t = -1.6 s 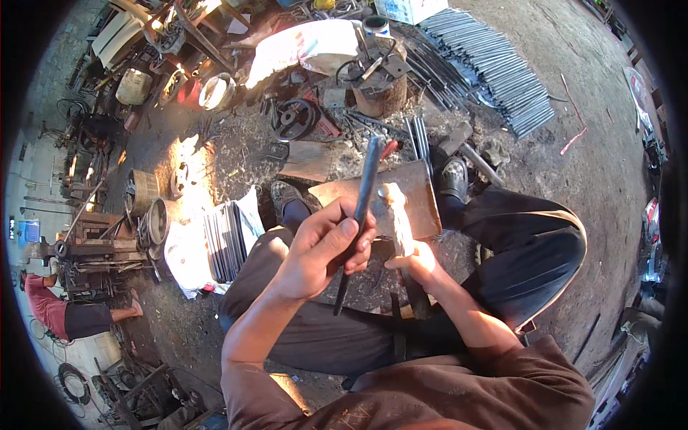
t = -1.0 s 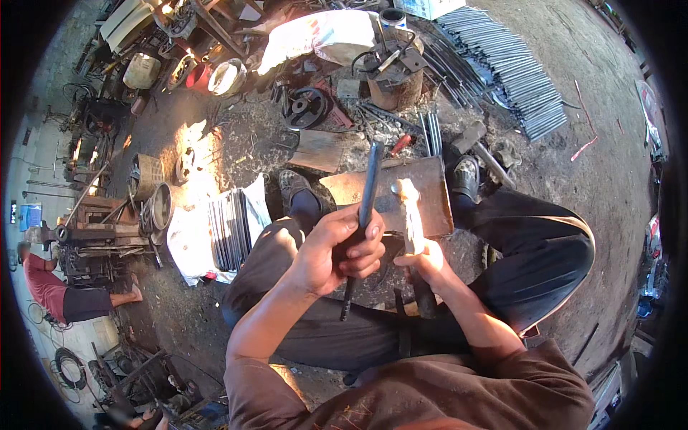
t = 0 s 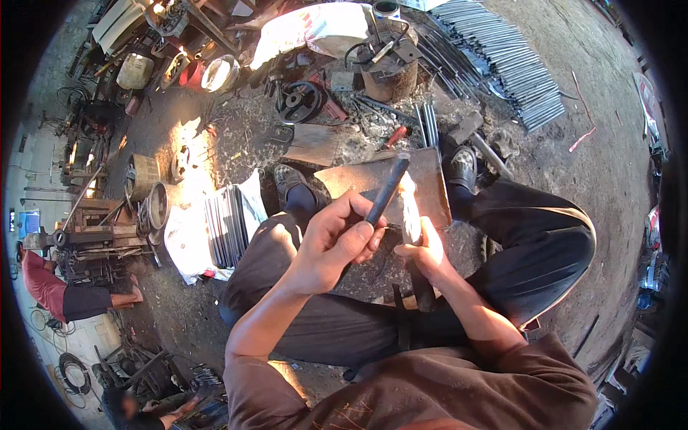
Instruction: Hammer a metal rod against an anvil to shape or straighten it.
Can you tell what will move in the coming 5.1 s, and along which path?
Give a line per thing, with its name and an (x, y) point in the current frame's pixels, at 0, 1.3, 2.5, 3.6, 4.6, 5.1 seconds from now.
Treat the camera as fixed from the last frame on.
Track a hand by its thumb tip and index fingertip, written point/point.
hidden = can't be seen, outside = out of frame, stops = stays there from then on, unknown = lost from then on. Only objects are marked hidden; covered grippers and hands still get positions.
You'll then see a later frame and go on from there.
dark steel rod: (372, 218) (299, 225) (301, 197) (385, 221) (377, 225) (343, 190)
wooden-handled ball-peen hammer: (412, 229) (410, 214) (410, 214) (410, 214) (410, 214) hidden
dark steel rod: hidden hidden (238, 204) (349, 223) (287, 210) hidden
left hand: (369, 227)/(378, 223) (300, 214)/(291, 220) (239, 213)/(236, 215) (357, 245)/(349, 239) (294, 217)/(278, 223) (200, 208)/(185, 210)
right hand: (397, 250)/(406, 229) (334, 239)/(330, 225) (299, 213)/(306, 218) (398, 229)/(375, 264) (388, 227)/(374, 260) (351, 160)/(344, 182)

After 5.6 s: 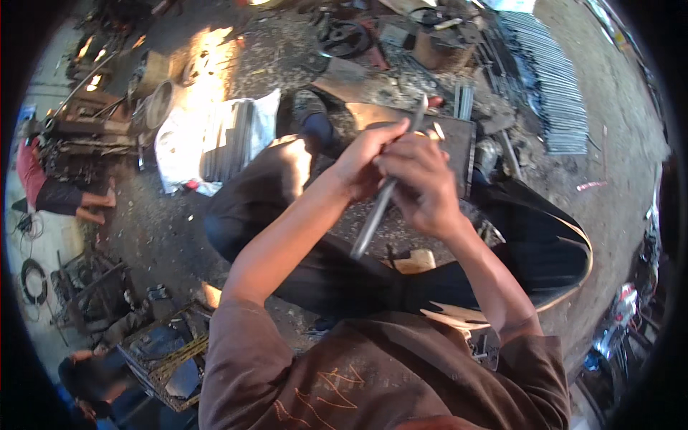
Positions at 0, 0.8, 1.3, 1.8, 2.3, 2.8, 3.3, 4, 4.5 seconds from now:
dark steel rod: (390, 181) (378, 147) (389, 178) (372, 169) (367, 169) (370, 182) (374, 171) (382, 169) (378, 173)
wooden-handled ball-peen hammer: hidden (450, 182) (463, 178) (469, 143) (422, 155) (460, 151) (481, 121) (552, 113) (559, 49)
left hand: (401, 119)/(427, 142) (379, 150)/(378, 170) (390, 180)/(379, 199) (372, 181)/(354, 187) (367, 172)/(354, 178) (361, 167)/(351, 185) (373, 174)/(370, 181) (376, 169)/(365, 183) (378, 178)/(367, 193)
right hand: (401, 179)/(392, 160) (441, 187)/(449, 180) (448, 184)/(452, 183) (460, 162)/(471, 150) (425, 172)/(439, 163) (453, 158)/(464, 149) (456, 143)/(463, 137) (473, 125)/(477, 115) (505, 59)/(510, 59)

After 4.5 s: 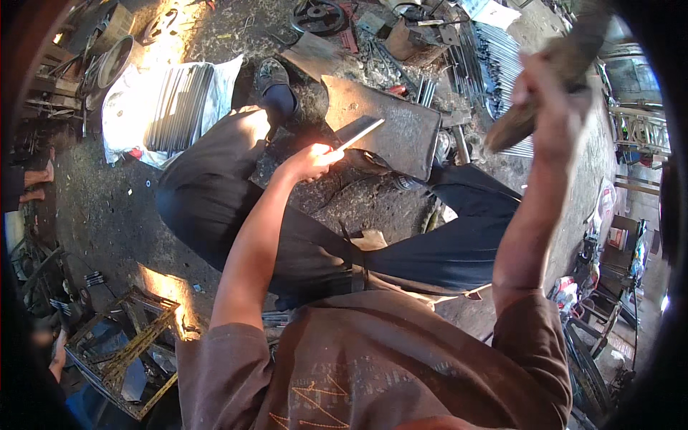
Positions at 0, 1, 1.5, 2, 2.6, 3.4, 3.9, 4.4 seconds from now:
dark steel rod: (341, 148) (348, 146) (347, 148) (342, 149) (336, 146) (349, 141) (342, 143) (349, 137)
wooden-handled ball-peen hammer: (559, 70) (423, 147) (568, 113) (458, 135) (540, 91) (596, 83) (495, 94) (433, 129)
left hand: (340, 154)/(327, 168) (350, 148)/(335, 167) (340, 151)/(325, 170) (337, 154)/(330, 165) (326, 156)/(333, 149) (329, 152)/(338, 143) (328, 153)/(339, 143) (338, 148)/(335, 149)
right hand: (515, 64)/(516, 65) (423, 153)/(428, 144) (503, 96)/(496, 95) (438, 152)/(441, 148) (509, 95)/(511, 91) (573, 67)/(560, 58) (469, 116)/(478, 111) (427, 146)/(438, 136)

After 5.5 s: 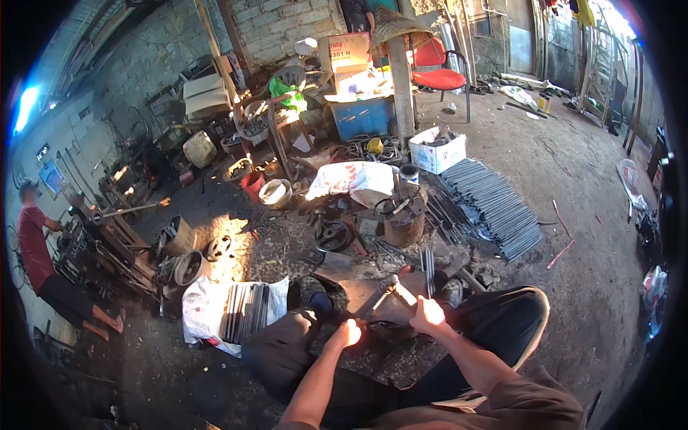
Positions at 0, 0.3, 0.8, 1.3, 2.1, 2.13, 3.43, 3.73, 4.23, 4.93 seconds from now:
wooden-handled ball-peen hammer: (412, 301) (410, 278) (430, 286) (438, 244) (443, 260) (437, 267) (417, 196) (420, 291) (429, 193) (441, 194)
left hand: (354, 326)/(357, 328) (368, 322)/(369, 334) (368, 318)/(365, 329) (371, 321)/(367, 331) (367, 325)/(366, 332) (367, 325)/(365, 332) (363, 318)/(358, 328) (369, 315)/(364, 328) (367, 317)/(360, 328) (365, 320)/(361, 328)
right hand: (412, 315)/(416, 305) (418, 294)/(422, 284) (431, 302)/(439, 295) (424, 260)/(430, 257) (426, 275)/(436, 270) (424, 283)/(431, 276) (405, 232)/(409, 220) (420, 298)/(425, 294) (401, 209)/(410, 202) (416, 191)/(424, 188)

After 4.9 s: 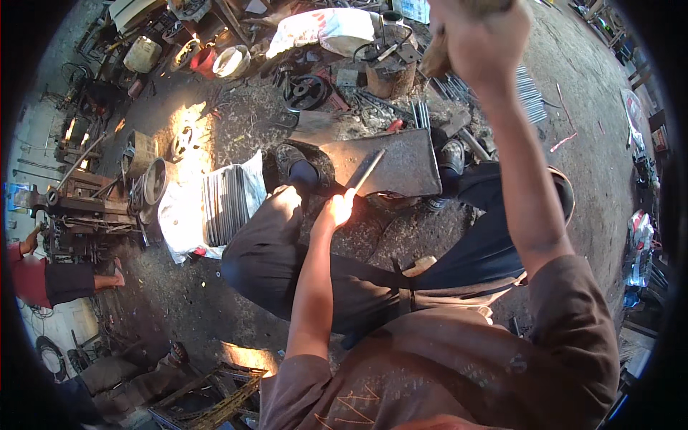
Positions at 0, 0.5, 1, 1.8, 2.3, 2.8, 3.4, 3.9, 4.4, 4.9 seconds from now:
dark steel rod: (356, 189) (357, 190) (353, 191) (358, 197) (364, 192) (358, 196) (367, 191) (370, 195) (347, 132) (373, 134)
wooden-handled ball-peen hammer: (468, 21) (456, 46) (424, 126) (419, 114) (420, 162) (469, 59) (482, 62) (428, 143) (430, 174) (425, 183)
left hand: (351, 192)/(347, 201) (349, 203)/(352, 194) (352, 193)/(348, 200) (349, 195)/(342, 209) (357, 191)/(351, 208) (361, 198)/(356, 209) (360, 201)/(359, 196) (365, 190)/(357, 214) (342, 139)/(345, 168) (375, 140)/(358, 169)
right hand: (424, 12)/(437, 10) (434, 61)/(446, 59) (430, 153)/(437, 141) (432, 136)/(435, 123) (425, 169)/(431, 153) (434, 61)/(446, 49) (450, 49)/(461, 36) (439, 164)/(442, 151) (427, 200)/(434, 191) (470, 80)/(480, 62)

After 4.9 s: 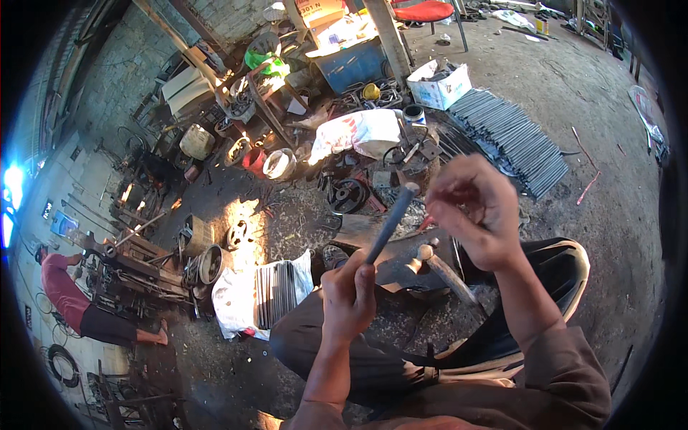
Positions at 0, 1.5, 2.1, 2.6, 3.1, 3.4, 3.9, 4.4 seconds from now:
dark steel rod: (373, 255) (330, 234) (341, 204) (364, 210) (385, 277) stops
left hand: (369, 263)/(367, 279) (325, 249)/(306, 256) (349, 213)/(336, 229) (367, 220)/(364, 227) (372, 288)/(373, 286) (371, 286)/(375, 285) (377, 279)/(371, 285) (377, 284)/(381, 285)
right hand: (430, 209)/(434, 193) (436, 199)/(441, 179) (421, 164)/(424, 156) (441, 227)/(440, 222) (441, 281)/(449, 264) (440, 265)/(448, 254) (422, 264)/(427, 263) (423, 270)/(428, 261)

